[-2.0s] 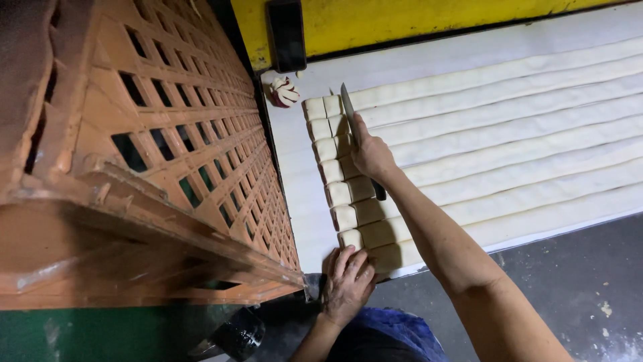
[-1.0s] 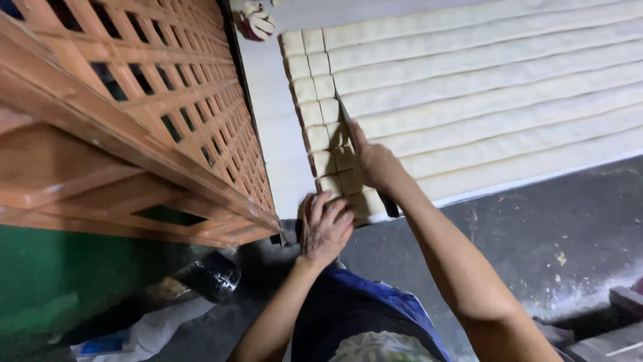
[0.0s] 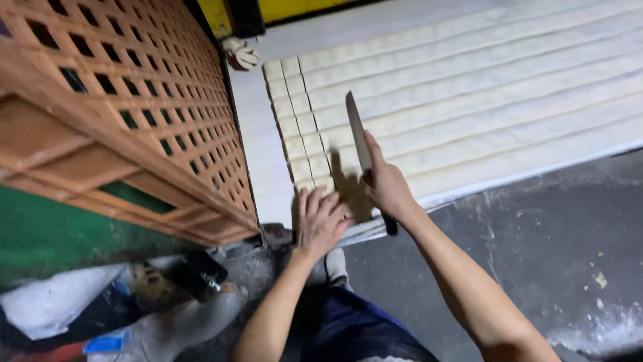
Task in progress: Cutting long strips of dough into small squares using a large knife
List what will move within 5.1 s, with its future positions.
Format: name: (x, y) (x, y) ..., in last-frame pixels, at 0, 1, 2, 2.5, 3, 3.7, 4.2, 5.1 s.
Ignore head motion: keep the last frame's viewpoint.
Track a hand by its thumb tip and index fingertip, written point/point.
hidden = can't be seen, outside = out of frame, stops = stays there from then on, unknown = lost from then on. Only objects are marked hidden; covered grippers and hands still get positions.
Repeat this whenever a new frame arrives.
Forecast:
large black-handled knife: (367, 161) (322, 75) (406, 272) (374, 134) (346, 90) (363, 138) (385, 193) (367, 91)
left hand: (351, 220)/(347, 203) (346, 208)/(341, 195) (353, 212)/(349, 203) (372, 216)/(366, 198) (359, 202)/(357, 194) (360, 201)/(357, 193) (367, 211)/(366, 204) (386, 209)/(380, 192)
right hand: (365, 180)/(368, 134) (325, 83)/(319, 56) (406, 284)/(395, 240) (372, 151)/(373, 108) (346, 99)/(345, 64) (360, 149)/(359, 118) (381, 211)/(376, 173) (366, 106)/(368, 65)

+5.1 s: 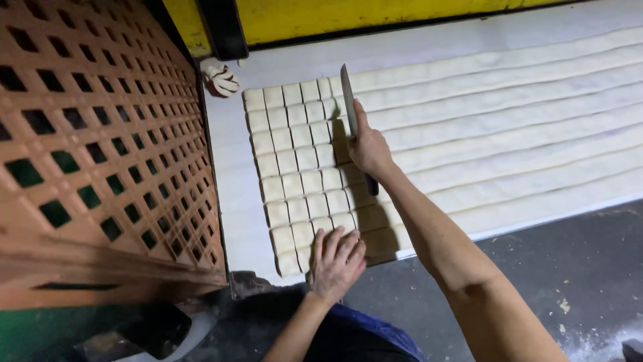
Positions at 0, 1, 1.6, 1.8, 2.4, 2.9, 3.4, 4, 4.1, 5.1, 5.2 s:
large black-handled knife: (356, 129) (369, 172) (408, 286) (435, 318) (376, 129) (365, 105) (387, 179) (453, 324) (462, 304) (383, 107) (382, 102)
left hand: (369, 257)/(363, 241) (363, 253)/(362, 241) (371, 251)/(371, 242) (372, 250)/(370, 242) (386, 253)/(384, 237) (389, 248)/(382, 235) (389, 248)/(387, 233) (390, 248)/(386, 238) (390, 248)/(387, 238) (410, 246)/(404, 231) (409, 246)/(405, 230)
right hand: (354, 143)/(359, 101) (363, 185)/(363, 149) (405, 304)/(399, 257) (436, 335)/(428, 282) (373, 142)/(378, 103) (368, 113)/(363, 81) (385, 194)/(384, 158) (451, 333)/(439, 279) (459, 326)/(453, 273) (386, 118)/(381, 81) (384, 111)/(379, 79)

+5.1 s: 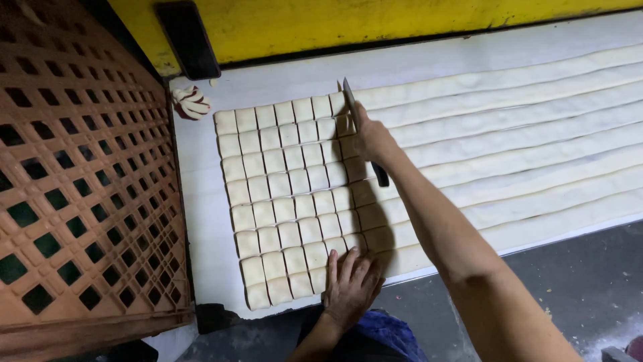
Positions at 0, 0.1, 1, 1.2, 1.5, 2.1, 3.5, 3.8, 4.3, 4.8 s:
large black-handled knife: (361, 129) (359, 124) (423, 310) (456, 355) (451, 253) (382, 137) (458, 337) (482, 266) (400, 138) (395, 122)
left hand: (384, 277)/(379, 262) (384, 277)/(379, 260) (385, 275)/(384, 269) (385, 275)/(384, 266) (402, 284)/(397, 262) (403, 274)/(397, 257) (403, 271)/(401, 264) (417, 280)/(417, 264) (418, 271)/(416, 260) (419, 269)/(415, 254)
right hand: (363, 141)/(359, 102) (361, 134)/(357, 100) (420, 326)/(412, 277) outside/(445, 316) (447, 267)/(454, 217) (380, 146)/(384, 109) (456, 349)/(443, 299) (474, 284)/(483, 231) (398, 149)/(403, 111) (398, 132)/(394, 97)

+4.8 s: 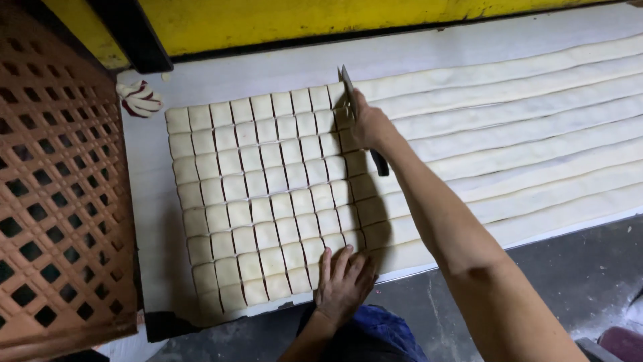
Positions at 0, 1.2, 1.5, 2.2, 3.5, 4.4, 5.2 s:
large black-handled knife: (360, 117) (466, 347) (445, 239) (383, 130) (442, 306) (403, 135) (412, 163)
left hand: (377, 272)/(373, 256) (381, 269)/(378, 259) (393, 278)/(390, 260) (401, 267)/(396, 253) (401, 267)/(400, 258) (424, 269)/(420, 254) (421, 262)/(418, 251)
right hand: (362, 127)/(359, 90) outside/(461, 306) (438, 255)/(446, 204) (381, 139)/(385, 100) (438, 323)/(429, 273) (401, 147)/(407, 105) (408, 173)/(407, 135)

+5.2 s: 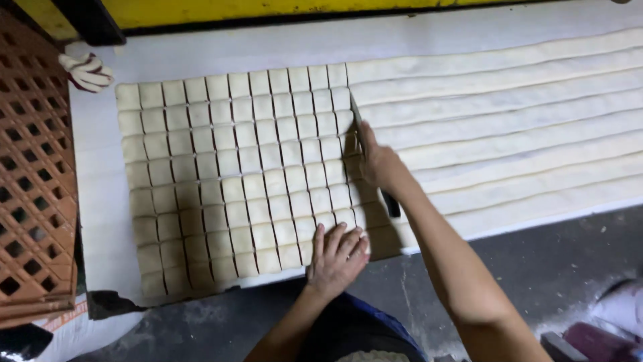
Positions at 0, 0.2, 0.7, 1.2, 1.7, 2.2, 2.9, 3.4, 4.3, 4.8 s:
large black-handled knife: (369, 149) (376, 185) (415, 316) (436, 236) (381, 115) (375, 97) (399, 199) (454, 311) (394, 112) (400, 135)
left hand: (368, 249)/(365, 238) (370, 254)/(369, 241) (372, 255)/(371, 247) (378, 263)/(375, 246) (390, 254)/(388, 240) (387, 250)/(386, 237) (389, 255)/(389, 248) (386, 250)/(386, 242) (407, 245)/(406, 235) (406, 243)/(404, 234)
right hand: (364, 159)/(365, 121) (370, 198)/(371, 160) (410, 331)/(405, 281) (431, 248)/(441, 201) (380, 129)/(386, 87) (375, 109)/(375, 69) (394, 214)/(394, 175) (447, 326)/(446, 273) (392, 121)/(397, 82) (397, 148)/(398, 106)

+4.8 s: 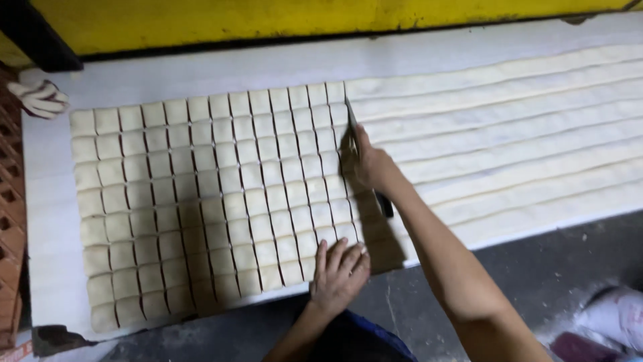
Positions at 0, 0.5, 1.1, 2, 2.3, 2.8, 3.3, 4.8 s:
large black-handled knife: (364, 153) (383, 227) (476, 295) (376, 132) (375, 114) (395, 202) (452, 341) (397, 133)
left hand: (369, 264)/(367, 254) (374, 272)/(372, 263) (370, 274)/(372, 262) (399, 266)/(392, 253) (390, 264)/(389, 253) (393, 269)/(392, 258) (385, 263)/(385, 255) (410, 262)/(407, 251)
right hand: (361, 166)/(361, 125) (377, 245)/(378, 203) (470, 312)/(480, 260) (374, 141)/(379, 102) (376, 125)/(373, 91) (391, 217)/(391, 178) (448, 352)/(445, 301) (397, 143)/(393, 105)

